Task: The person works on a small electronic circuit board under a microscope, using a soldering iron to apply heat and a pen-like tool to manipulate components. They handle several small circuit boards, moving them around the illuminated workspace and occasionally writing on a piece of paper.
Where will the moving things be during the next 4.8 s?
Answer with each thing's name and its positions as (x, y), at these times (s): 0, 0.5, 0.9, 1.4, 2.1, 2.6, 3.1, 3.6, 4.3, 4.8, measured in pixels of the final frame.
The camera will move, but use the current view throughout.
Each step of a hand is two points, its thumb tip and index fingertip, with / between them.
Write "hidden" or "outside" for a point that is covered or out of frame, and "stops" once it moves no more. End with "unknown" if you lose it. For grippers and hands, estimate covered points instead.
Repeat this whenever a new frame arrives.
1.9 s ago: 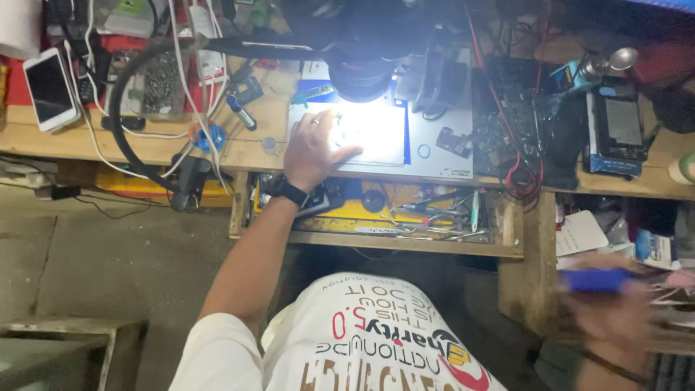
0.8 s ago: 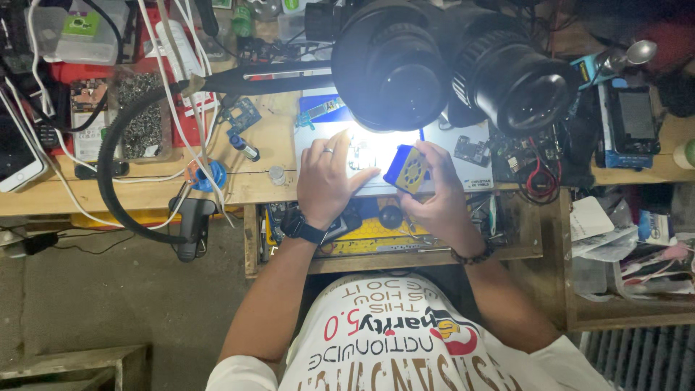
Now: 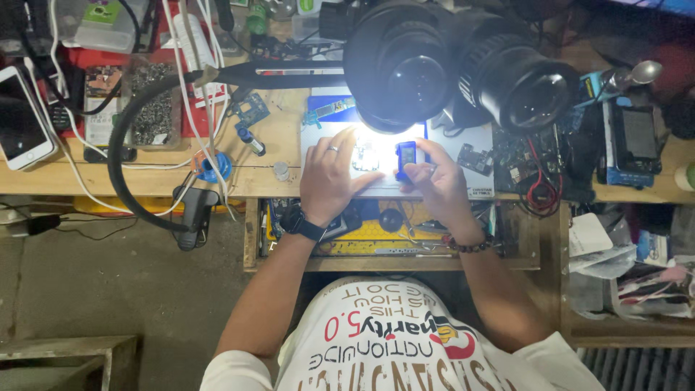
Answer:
blue and yellow UV lamp: (407, 162) (390, 162) (391, 171) (390, 174) (401, 158) (407, 148) (391, 144) (375, 135) (389, 142) (396, 147)
small blue circuit board: (366, 157) (366, 157) (366, 157) (366, 157) (366, 157) (364, 152) (354, 147) (350, 146) (353, 144) (357, 148)
left hand: (382, 176)/(355, 132) (387, 187)/(376, 146) (395, 190)/(383, 149) (392, 193)/(386, 147) (367, 176)/(350, 139) (376, 169)/(350, 145) (353, 165)/(345, 132) stops
right hand: (409, 166)/(413, 143) (392, 184)/(404, 143) (390, 207)/(390, 155) (388, 206)/(390, 159) (392, 186)/(399, 141) (393, 172)/(411, 125) (384, 169)/(394, 131) (374, 162)/(377, 137) (384, 162)/(392, 125) (389, 167)/(401, 122)

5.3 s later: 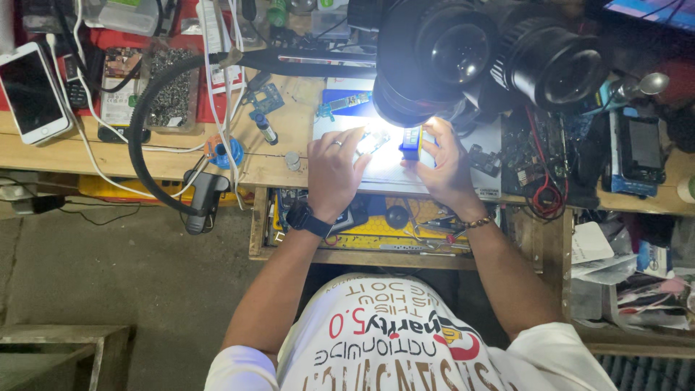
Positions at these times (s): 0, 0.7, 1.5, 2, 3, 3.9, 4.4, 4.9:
blue and yellow UV lamp: (412, 143) (410, 145) (431, 153) (436, 164) stops
left hand: (369, 158)/(364, 127) (370, 160)/(365, 128) (376, 160)/(369, 131) (375, 160)/(367, 131) (374, 159)/(365, 131) (385, 166)/(377, 146) (386, 162)/(368, 141) (384, 158)/(364, 133)
right hand: (402, 162)/(418, 119) (402, 163)/(417, 120) (414, 175)/(446, 131) (416, 186)/(448, 143) stops

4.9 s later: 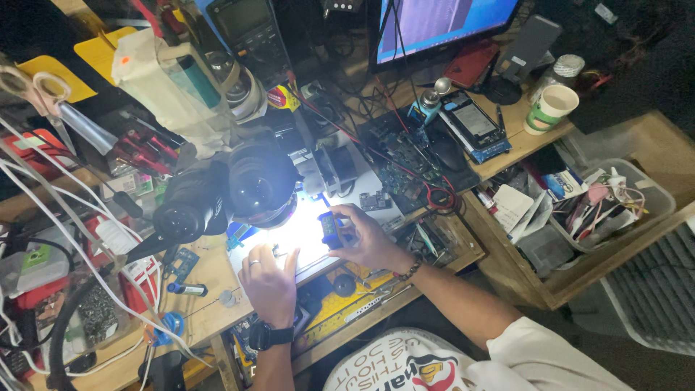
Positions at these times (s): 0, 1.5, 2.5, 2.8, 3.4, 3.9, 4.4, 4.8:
left hand: (297, 251)/(269, 245) (298, 254)/(276, 250) (293, 254)/(277, 246) (289, 255)/(271, 245) (288, 255)/(268, 244) (286, 256)/(265, 244) stops

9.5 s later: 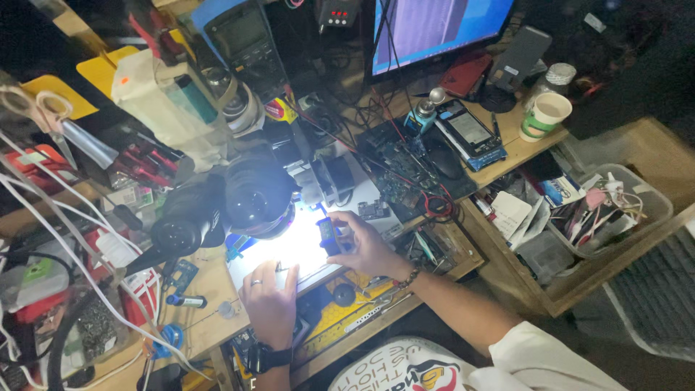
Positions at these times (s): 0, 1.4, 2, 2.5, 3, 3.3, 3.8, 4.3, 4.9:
blue and yellow UV lamp: (330, 236) (257, 247) (245, 255) stops
small blue circuit board: (283, 264) (233, 283) (236, 286) (241, 288) (241, 287) (241, 287) (241, 287) (241, 287) (254, 282)
left hand: (294, 269)/(275, 262) (285, 276)/(275, 274) (283, 276)/(275, 276) (285, 278)/(274, 273) (271, 314)/(273, 325) (270, 337)/(269, 337) (268, 344)/(269, 353) (275, 337)/(269, 334) (286, 263)/(254, 267)
right hand: (329, 262)/(328, 215) (293, 249)/(299, 235) (284, 258)/(276, 236) (284, 263)/(272, 242) outside outside outside (320, 312)/(312, 303) (273, 261)/(260, 243)

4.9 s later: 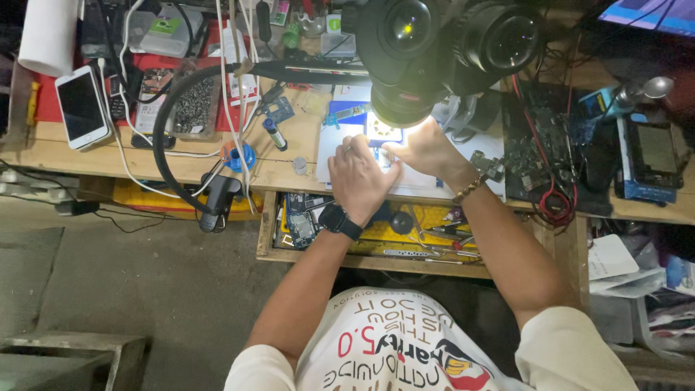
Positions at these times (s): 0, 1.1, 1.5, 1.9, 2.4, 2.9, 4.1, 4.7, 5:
blue and yellow UV lamp: (384, 128) (378, 129) (361, 131) (379, 131) (382, 121) (384, 119) stops
small blue circuit board: (384, 157) (359, 141) (343, 149) (365, 143) (365, 129) stops
teal solder mask syringe: (346, 115) (346, 115) (346, 115) (346, 115) (346, 115) (351, 111) (337, 107) (364, 119) (360, 118)
left hand: (395, 160)/(367, 144) (390, 162)/(370, 143) (373, 163)/(355, 145) (380, 155)/(360, 137) (376, 141)/(361, 122) (342, 113)/(339, 102) (347, 124)/(335, 107) (380, 144)/(340, 99) (376, 145)/(333, 92)
right hand: (385, 150)/(384, 125) (397, 139)/(393, 126) (373, 151)/(369, 140) (383, 135)/(390, 112) (403, 133)/(399, 121) (400, 128)/(399, 117) (399, 124)/(401, 116) (395, 119)/(399, 114) (394, 118)/(399, 113)

